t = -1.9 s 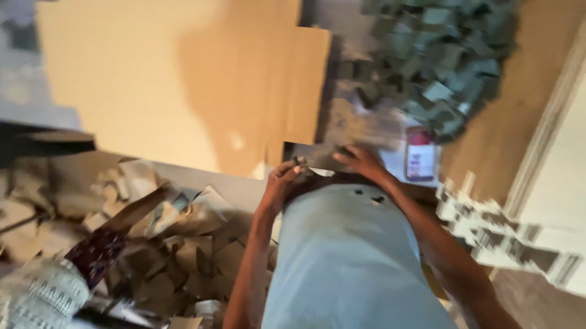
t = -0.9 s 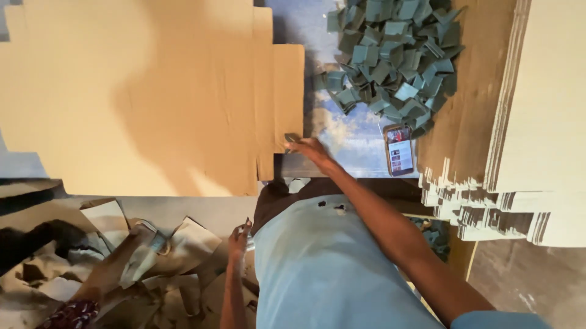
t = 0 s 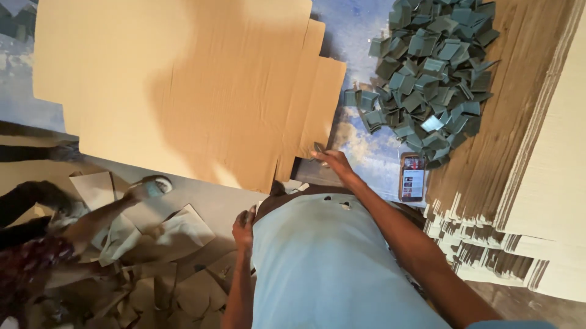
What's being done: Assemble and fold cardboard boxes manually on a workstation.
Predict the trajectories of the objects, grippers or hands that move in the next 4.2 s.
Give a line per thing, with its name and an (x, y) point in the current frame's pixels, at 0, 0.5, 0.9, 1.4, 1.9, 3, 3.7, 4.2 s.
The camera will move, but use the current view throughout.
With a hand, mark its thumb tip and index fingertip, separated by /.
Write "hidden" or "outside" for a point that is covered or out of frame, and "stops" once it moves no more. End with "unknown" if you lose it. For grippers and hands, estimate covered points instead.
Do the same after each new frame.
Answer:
dark green plastic corner protector: (249, 213) (255, 218) hidden hidden hidden (251, 215) (162, 148) (168, 172)
left hand: (252, 211)/(249, 211) (261, 212)/(261, 215) (258, 212)/(259, 215) (256, 217)/(258, 216) (261, 218)/(259, 216) (260, 212)/(254, 210) (164, 150)/(162, 151) (158, 166)/(166, 166)
right hand: (316, 154)/(318, 160) (318, 155)/(324, 163) (316, 154)/(319, 161) (316, 155)/(320, 161) (314, 157)/(317, 160) (322, 161)/(320, 166) (325, 146)/(322, 151) (323, 135)/(322, 136)

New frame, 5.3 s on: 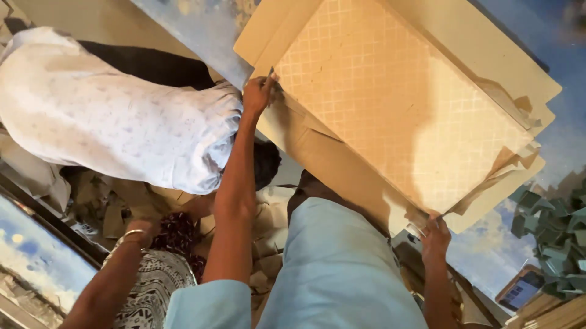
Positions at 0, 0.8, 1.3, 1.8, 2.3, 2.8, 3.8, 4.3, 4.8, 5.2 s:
cardboard box blank with yellow outside: (398, 101) (398, 101) (398, 101) (398, 101) (398, 101) (386, 105) (383, 98) (375, 105) (391, 106) (447, 111)
stack of beige tiles: (398, 96) (398, 96) (398, 96) (398, 96) (398, 96) (398, 96) (384, 95) (384, 99) (393, 107) (448, 115)
dark green plastic corner protector: (436, 218) (429, 218) (422, 211) (429, 208) (426, 209) hidden hidden hidden hidden hidden
dark green plastic corner protector: (271, 75) (265, 82) (250, 91) (248, 103) (247, 87) (266, 87) hidden hidden hidden hidden
left hand: (273, 74)/(272, 84) (265, 77)/(263, 90) (253, 88)/(253, 96) (250, 97)/(249, 102) (247, 91)/(247, 90) (261, 86)/(237, 72) (268, 75)/(261, 86) (262, 84)/(263, 83) (331, 154)/(311, 119) (406, 171)/(431, 166)
right hand: (429, 217)/(428, 215) (430, 211)/(412, 211) (429, 206)/(415, 209) (432, 202)/(424, 206) (420, 210)/(424, 209) (429, 216)/(425, 210) (414, 192)/(408, 190) (409, 202)/(395, 200) (410, 202)/(410, 195) (483, 233)/(482, 220)

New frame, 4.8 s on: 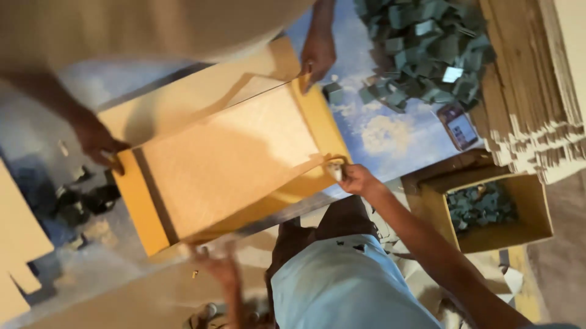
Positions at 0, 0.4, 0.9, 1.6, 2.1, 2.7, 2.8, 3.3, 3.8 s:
cardboard box blank with yellow outside: (229, 160) (260, 118) (282, 80) (264, 81) (269, 96) (265, 97) (263, 94) (261, 95) (263, 21)
stack of beige tiles: (229, 160) (262, 119) (283, 80) (269, 81) (272, 89) (270, 93) (267, 93) (265, 95) (272, 18)
left hand: (226, 237)/(190, 238) (286, 173)/(287, 155) (297, 161)/(294, 137) (288, 158)/(280, 141) (290, 160)/(279, 143) (288, 159)/(277, 142) (289, 160)/(278, 142) (289, 162)/(276, 143) (310, 125)/(296, 108)
right hand: (342, 163)/(336, 161) (375, 135)/(366, 128) (564, 81)/(564, 68) outside outside outside outside outside outside

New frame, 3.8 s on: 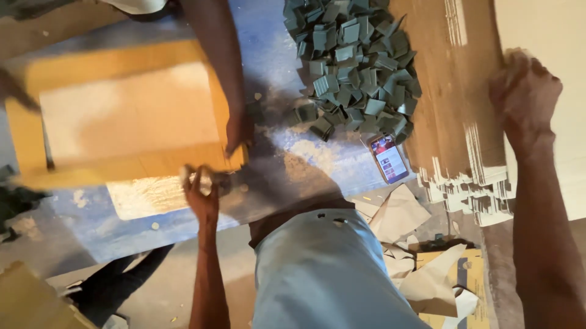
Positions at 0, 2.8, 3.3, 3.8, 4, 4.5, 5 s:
flat die-cut cardboard sheet: (554, 105) (204, 107) (175, 134) (167, 126) (166, 111) (151, 149) (135, 141)
left hand: (218, 183)/(201, 168) (233, 185)/(231, 172) (222, 202)/(218, 194) (204, 199)/(203, 189) (197, 193)/(200, 185) (199, 206)/(199, 207) (181, 201)/(176, 202)

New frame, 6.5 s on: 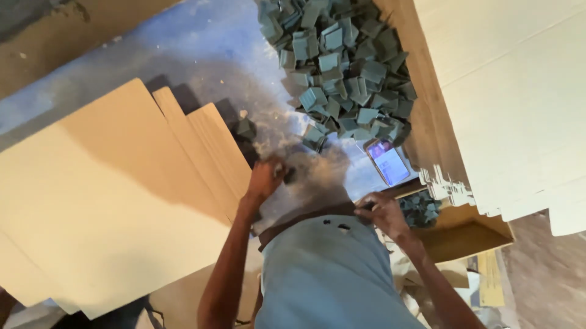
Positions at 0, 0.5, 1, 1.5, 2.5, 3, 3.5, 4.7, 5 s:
flat die-cut cardboard sheet: (110, 201) (110, 201) (110, 201) (110, 201) (106, 148) (149, 186) (115, 197) (144, 177) (138, 171)
dark green plastic corner protector: (364, 210) (302, 170) (256, 161) (273, 160) (285, 157) (278, 154) (268, 168) (275, 166) (268, 165)
dark green plastic corner protector: (287, 172) (267, 233) (253, 298) (245, 284) (211, 248) (224, 239) (207, 243) (211, 240) (214, 244)
left hand: (284, 172)/(284, 168) (266, 232)/(270, 225) (252, 294)/(255, 290) (241, 280)/(246, 275) (212, 247)/(209, 240) (217, 237)/(222, 232) (207, 239)/(213, 233) (211, 236)/(216, 230) (213, 241)/(216, 235)
right hand: (357, 211)/(358, 204) (298, 178)/(302, 176) (248, 165)/(251, 160) (267, 165)/(270, 160) (277, 160)/(278, 153) (273, 159)/(275, 153) (261, 168)/(271, 169) (267, 168)/(276, 164) (260, 168)/(268, 162)

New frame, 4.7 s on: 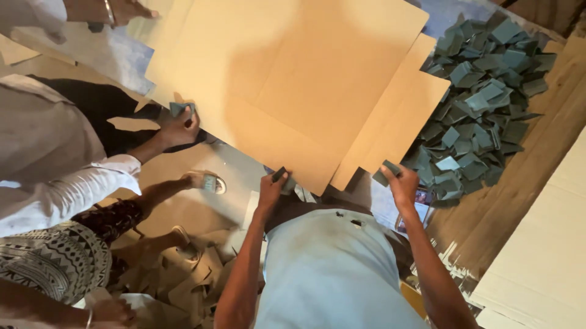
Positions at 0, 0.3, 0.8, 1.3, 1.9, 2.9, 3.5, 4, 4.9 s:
dark green plastic corner protector: (387, 172) (385, 167) (393, 162) (376, 152) (385, 165) (387, 173) (359, 166) (378, 159) hidden
dark green plastic corner protector: (280, 175) (276, 180) (257, 232) (255, 232) (254, 231) (254, 220) (219, 171) (174, 97) (189, 105)
left hand: (286, 173)/(289, 172) (280, 178)/(283, 175) (261, 225)/(265, 225) (268, 233)/(271, 233) (259, 229)/(259, 227) (253, 223)/(253, 215) (213, 172)/(215, 177) (174, 94)/(175, 99) (190, 92)/(194, 106)
right hand: (382, 167)/(387, 170) (379, 163)/(384, 164) (385, 160)/(394, 159) (368, 153)/(376, 148) (378, 165)/(382, 159) (384, 169)/(391, 168) (362, 153)/(356, 163) (374, 152)/(368, 157) (374, 178)/(367, 178)

